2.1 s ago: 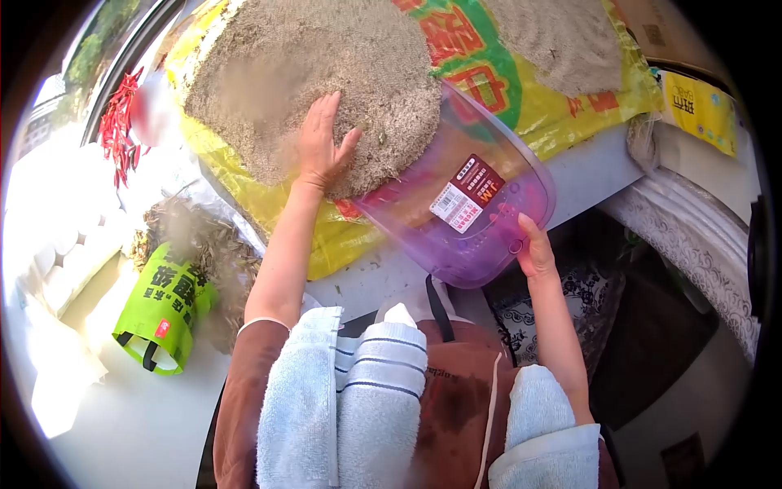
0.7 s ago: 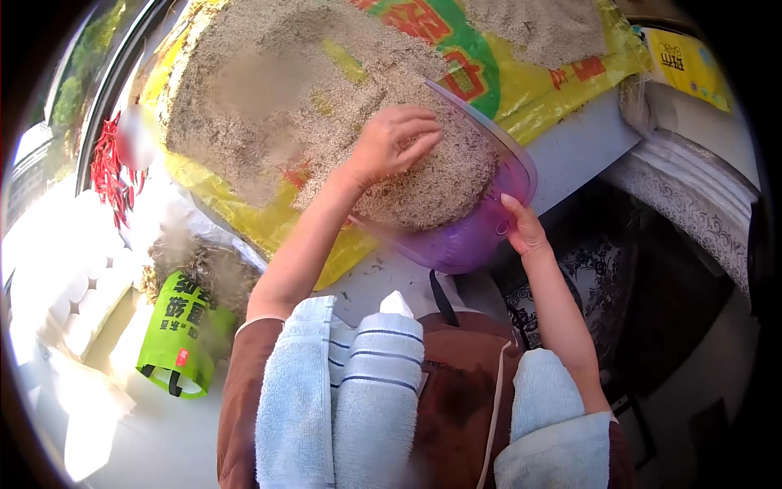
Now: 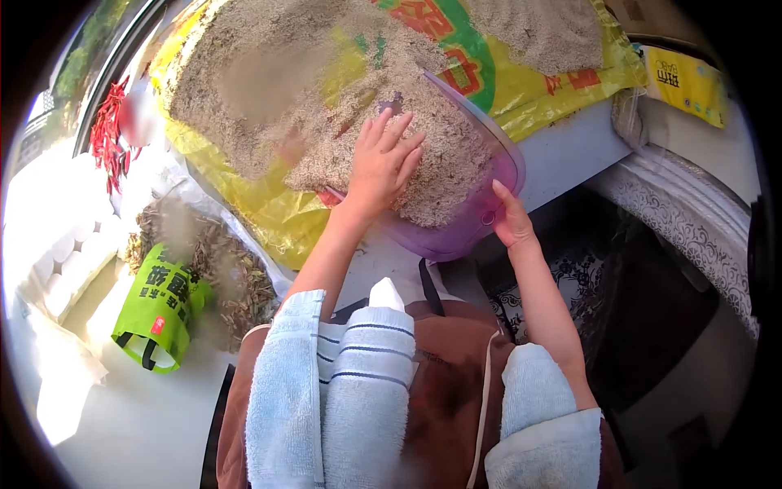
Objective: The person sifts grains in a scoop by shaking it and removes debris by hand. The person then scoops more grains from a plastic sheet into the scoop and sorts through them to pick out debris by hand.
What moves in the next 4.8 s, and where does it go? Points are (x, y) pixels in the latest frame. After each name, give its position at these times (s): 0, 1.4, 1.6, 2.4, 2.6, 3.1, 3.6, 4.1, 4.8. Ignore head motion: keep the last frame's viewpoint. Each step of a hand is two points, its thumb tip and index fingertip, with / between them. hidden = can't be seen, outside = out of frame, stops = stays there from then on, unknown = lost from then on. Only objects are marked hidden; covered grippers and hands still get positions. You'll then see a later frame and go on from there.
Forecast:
translucent purple plastic scoop: (434, 169) (334, 115) (340, 120) (400, 201) (401, 216) (413, 241) (366, 265) (352, 270) (373, 264)
left hand: (410, 151)/(416, 132) (212, 146)/(229, 120) (201, 134)/(221, 102) (296, 245)/(311, 204) (304, 273)/(312, 225) (338, 306)/(335, 263) (301, 308)/(297, 275) (287, 305)/(290, 274) (304, 301)/(303, 273)
right hand: (493, 183)/(485, 171) (428, 137)/(425, 94) (425, 131)/(419, 85) (488, 199)/(482, 143) (480, 199)/(462, 150) (478, 212)/(454, 167) (432, 256)/(420, 208) (412, 269)/(411, 222) (433, 252)/(423, 210)

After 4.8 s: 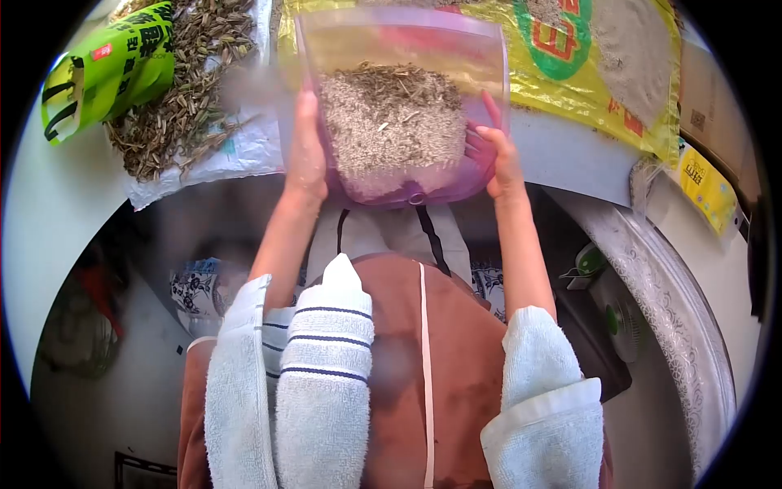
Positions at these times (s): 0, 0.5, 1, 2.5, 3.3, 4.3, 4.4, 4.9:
translucent purple plastic scoop: (404, 106) (424, 108) (419, 120) (418, 118) (407, 140) (484, 169) (489, 176) (468, 213)
left hand: (297, 97)/(309, 78) (324, 113)/(332, 88) (318, 125)/(325, 99) (312, 127)/(330, 108) (473, 105)/(482, 88) (485, 146)/(502, 133) (496, 147)/(512, 137) (423, 224)/(447, 211)
right hand: (478, 133)/(479, 98) (500, 133)/(496, 93) (490, 148)/(489, 104) (498, 140)/(494, 97) (498, 159)/(482, 103) (565, 168)/(537, 111) (567, 174)/(538, 117) (549, 219)/(528, 161)

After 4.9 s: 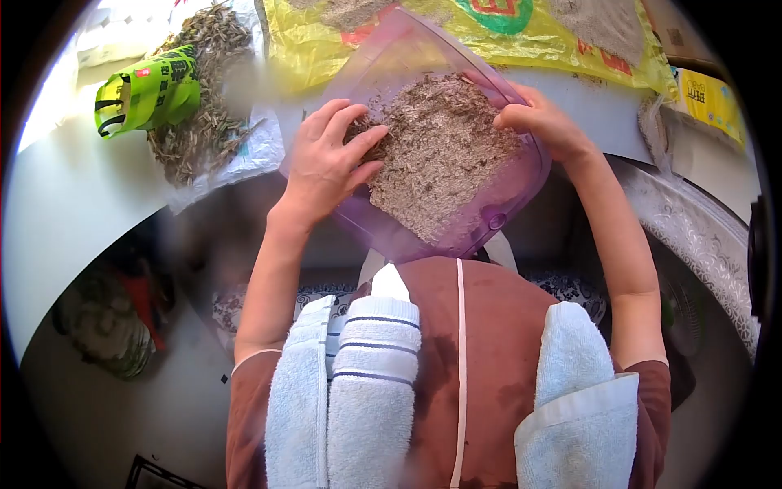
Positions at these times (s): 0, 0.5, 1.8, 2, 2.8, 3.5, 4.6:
translucent purple plastic scoop: (418, 141) (393, 199) (393, 164) (392, 164) (400, 160) (397, 161) (357, 171)
left hand: (367, 150)/(378, 128) (326, 211)/(328, 192) (313, 151)/(315, 139) (305, 138)/(311, 128) (340, 168)/(339, 166) (289, 140)/(307, 128) (284, 148)/(307, 138)
right hand: (500, 121)/(466, 82) (460, 197)/(442, 148) (449, 165)/(436, 129) (450, 164)/(437, 129) (453, 163)/(441, 128) (458, 174)/(449, 137) (399, 194)/(418, 160)

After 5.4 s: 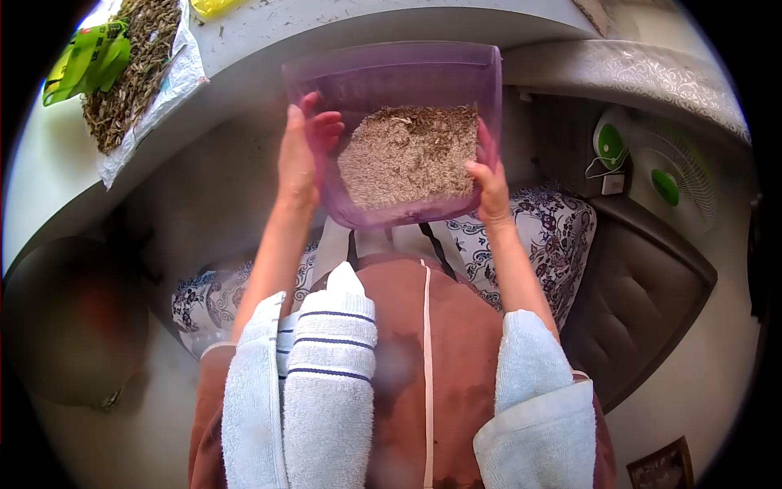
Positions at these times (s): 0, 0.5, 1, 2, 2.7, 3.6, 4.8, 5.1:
translucent purple plastic scoop: (398, 132) (396, 136) (380, 132) (371, 146) (413, 140) (422, 151) (400, 161) (400, 164)
left hand: (292, 107)/(317, 97) (289, 107)/(315, 98) (278, 104)/(292, 92) (273, 111)/(287, 100) (315, 112)/(318, 95) (447, 108)/(465, 99) (338, 132)/(351, 119) (364, 127)/(380, 107)
right hand: (468, 163)/(476, 123) (462, 168)/(469, 126) (449, 162)/(465, 120) (434, 173)/(449, 134) (485, 152)/(478, 120) (499, 142)/(471, 102) (479, 143)/(448, 104) (476, 143)/(444, 106)

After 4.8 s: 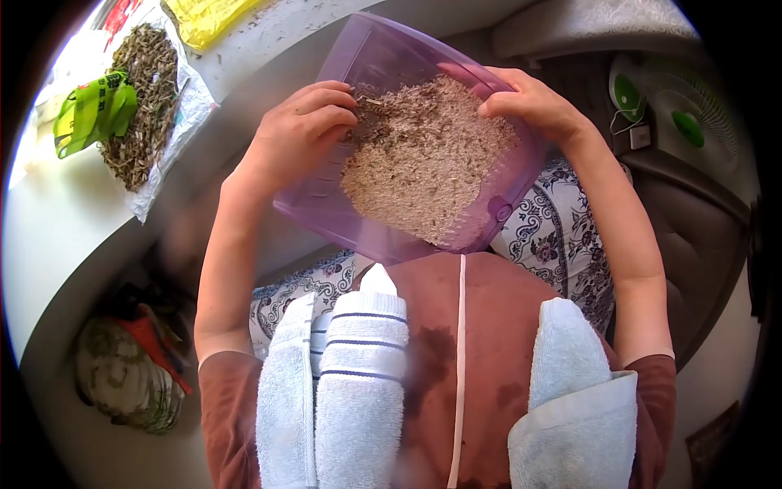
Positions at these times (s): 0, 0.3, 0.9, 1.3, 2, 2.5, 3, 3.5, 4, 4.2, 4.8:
translucent purple plastic scoop: (411, 144) (412, 147) (412, 146) (408, 146) (401, 143) (403, 143) (399, 142) (405, 138) (416, 128) (402, 100) (414, 97)
left hand: (345, 127)/(353, 113) (368, 118)/(377, 96) (356, 136)/(365, 127) (347, 138)/(351, 101) (305, 115)/(303, 99) (323, 143)/(321, 131) (322, 84)/(325, 78) (359, 78)/(339, 46) (247, 100)/(250, 87) (284, 150)/(322, 119) (297, 110)/(306, 83)
right hand: (484, 110)/(445, 80) (481, 111)/(443, 82) (479, 112)/(443, 82) (480, 112)/(440, 79) (480, 109)/(440, 75) (485, 109)/(442, 75) (490, 111)/(443, 73) (497, 112)/(450, 72) (515, 111)/(476, 68) (513, 110)/(491, 63) (493, 122)/(488, 75)

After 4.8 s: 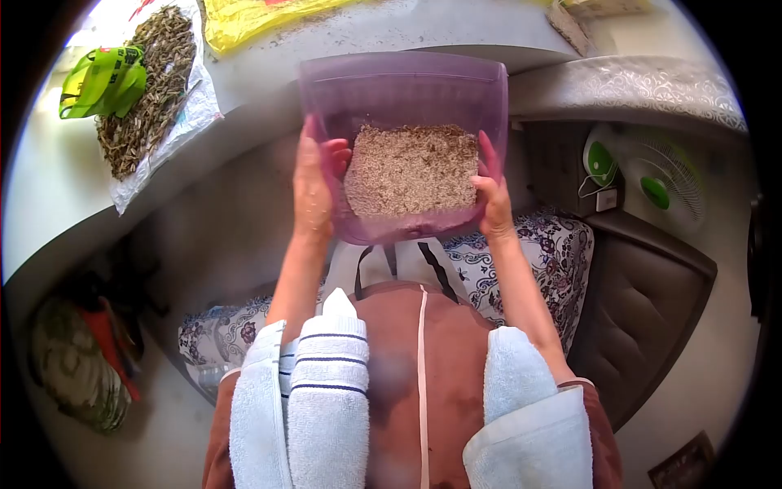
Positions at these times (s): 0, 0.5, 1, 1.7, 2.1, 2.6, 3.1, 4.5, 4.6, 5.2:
translucent purple plastic scoop: (406, 147) (375, 161) (388, 160) (430, 167) (423, 165) (422, 163) (406, 165) (381, 170) (401, 166) (413, 166)
left hand: (300, 139)/(312, 115) (275, 153)/(292, 136) (302, 153)/(313, 136) (345, 161)/(347, 141) (338, 150)/(344, 130) (333, 153)/(338, 138) (320, 157)/(329, 141) (294, 168)/(304, 153) (309, 166)/(313, 147) (316, 189)/(316, 167)
right hand: (472, 179)/(474, 135) (439, 193)/(453, 153) (455, 194)/(460, 156) (490, 184)/(486, 150) (486, 182)/(479, 148) (487, 182)/(482, 150) (470, 187)/(470, 154) (457, 185)/(452, 154) (470, 182)/(464, 149) (491, 169)/(471, 136)

